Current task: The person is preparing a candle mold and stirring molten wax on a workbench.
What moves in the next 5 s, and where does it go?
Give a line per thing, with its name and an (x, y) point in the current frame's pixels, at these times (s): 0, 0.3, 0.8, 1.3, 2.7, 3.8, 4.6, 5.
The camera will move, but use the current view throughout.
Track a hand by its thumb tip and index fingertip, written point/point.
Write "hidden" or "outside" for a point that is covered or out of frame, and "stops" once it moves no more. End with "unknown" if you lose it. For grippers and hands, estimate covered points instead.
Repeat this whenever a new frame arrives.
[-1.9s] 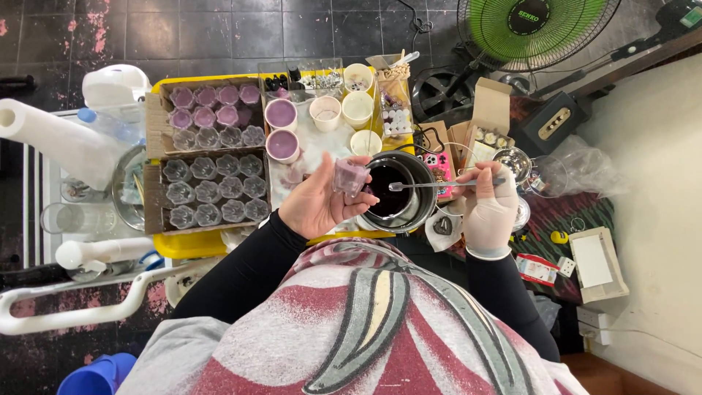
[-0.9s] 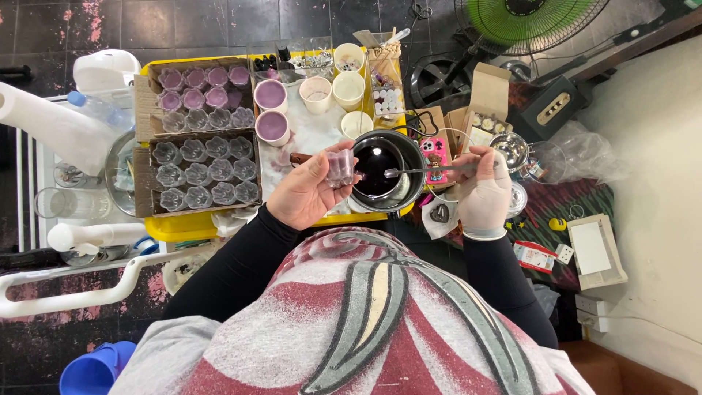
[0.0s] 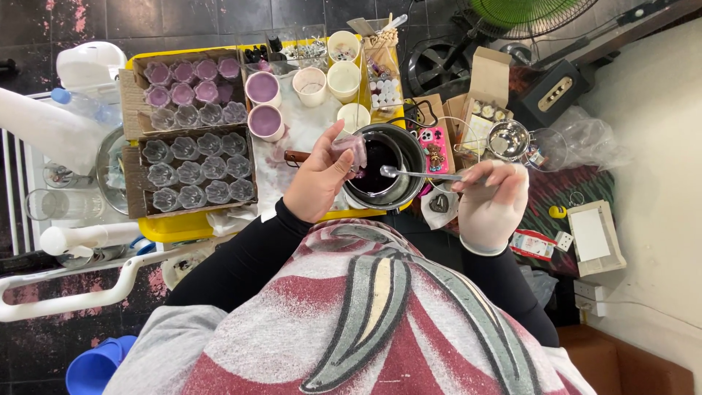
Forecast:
small flower-shaped cup of purple wax: (350, 153) (365, 158) (370, 165) (371, 164) stops
long metal spoon: (434, 176) (429, 172) (427, 164) (427, 164) (431, 169) (425, 169) (453, 162) (444, 171)
left hand: (345, 154)/(343, 124) (352, 153)/(365, 131) (354, 149)/(379, 135) (356, 152)/(378, 136) (356, 149)/(370, 133) (365, 153)/(372, 136) (340, 137)/(367, 128) (353, 145)/(379, 139)
right hand: (521, 178)/(493, 184) (513, 143)/(487, 160) (505, 135)/(479, 151) (510, 137)/(485, 151) (519, 143)/(492, 159) (508, 135)/(484, 151) (548, 142)/(515, 159) (539, 144)/(505, 164)

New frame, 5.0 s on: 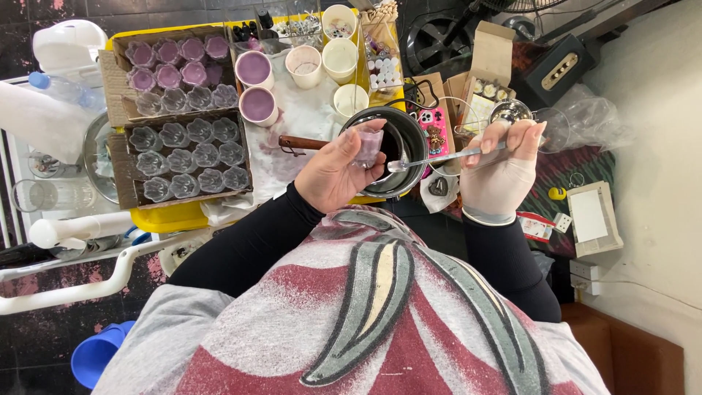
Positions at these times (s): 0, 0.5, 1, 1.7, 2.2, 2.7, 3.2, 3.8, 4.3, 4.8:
right hand: (544, 128)/(509, 149) (545, 133)/(510, 152) (532, 134)/(501, 148) (531, 133)/(500, 149) (531, 129)/(499, 140) (535, 126)/(501, 136) (533, 128)/(503, 140) (527, 121)/(498, 133) (540, 125)/(508, 139) (536, 123)/(501, 143)

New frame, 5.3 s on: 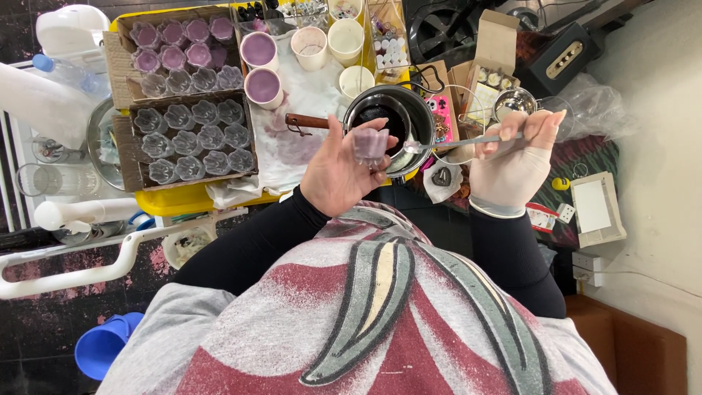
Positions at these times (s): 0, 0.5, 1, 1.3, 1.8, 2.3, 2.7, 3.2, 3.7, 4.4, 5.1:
small flower-shaped cup of purple wax: (370, 146) (373, 139) (380, 141) (384, 144) (383, 141) (385, 142) (383, 142) (383, 142) (384, 147) stops
long metal spoon: (461, 143) (457, 153) (436, 154) (436, 151) (436, 151) (436, 153) (435, 153) (438, 151) (440, 144) (439, 147) (446, 149)
left hand: (331, 119)/(381, 121) (349, 127)/(376, 121) (363, 131)/(387, 117) (368, 135)/(390, 119) (368, 131)/(389, 117) (366, 130)/(388, 119) (365, 131)/(386, 117) (368, 136)/(386, 119) (372, 142)/(387, 125) stops
right hand: (564, 119)/(527, 139) (555, 123)/(521, 143) (526, 114)/(499, 134) (520, 113)/(494, 133) (524, 111)/(497, 131) (523, 114)/(496, 134) (523, 112)/(496, 132) (526, 110)/(498, 128) (534, 106)/(504, 126) (529, 106)/(502, 125) (538, 108)/(509, 131)

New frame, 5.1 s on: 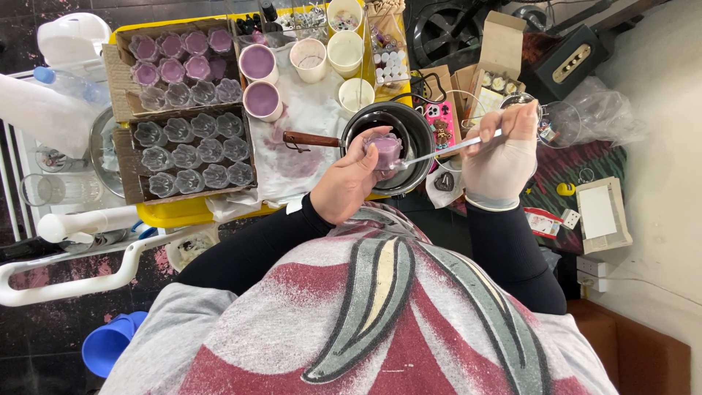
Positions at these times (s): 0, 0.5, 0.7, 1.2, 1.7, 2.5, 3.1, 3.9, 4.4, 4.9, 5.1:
small flower-shaped cup of purple wax: (385, 154) (381, 152) (380, 151) (380, 152) (381, 152) (375, 147) (370, 140) (363, 128) (361, 132) stops
long metal spoon: (445, 150) (444, 158) (438, 158) (437, 156) (437, 151) (432, 152) (431, 156) (430, 145) (434, 151) (440, 146) (440, 154)
left hand: (372, 145)/(389, 130) (366, 142)/(384, 128) (359, 136)/(382, 127) (358, 138)/(386, 132) (359, 139)/(386, 134) (355, 136)/(377, 126) (346, 124)/(379, 126) (362, 134)/(356, 109) (365, 140)/(355, 115) stops
right hand: (538, 109)/(508, 132) (533, 111)/(504, 131) (524, 112)/(497, 134) (524, 110)/(496, 129) (525, 110)/(495, 133) (519, 110)/(490, 134) (518, 112)/(489, 135) (528, 149)/(495, 153) (521, 141)/(495, 150) (530, 142)/(503, 149) (532, 148)/(503, 156)

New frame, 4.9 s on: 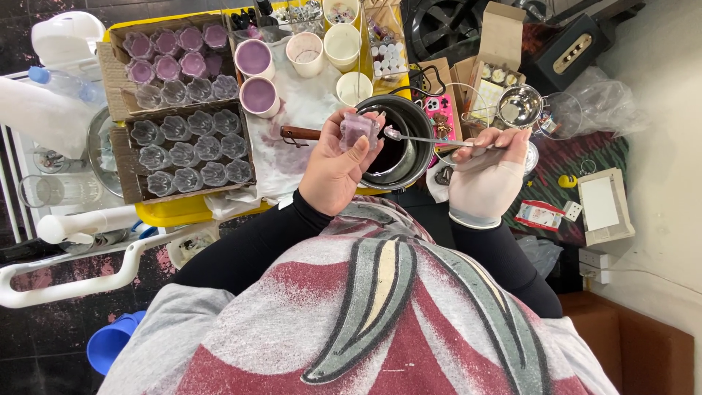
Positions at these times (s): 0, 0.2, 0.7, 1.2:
left hand: (362, 141)/(354, 112) (362, 140)/(353, 112) (371, 152)/(356, 116) (372, 155)/(357, 118)
right hand: (530, 136)/(503, 144) (531, 142)/(503, 150) (535, 147)/(503, 151) (537, 150)/(502, 154)

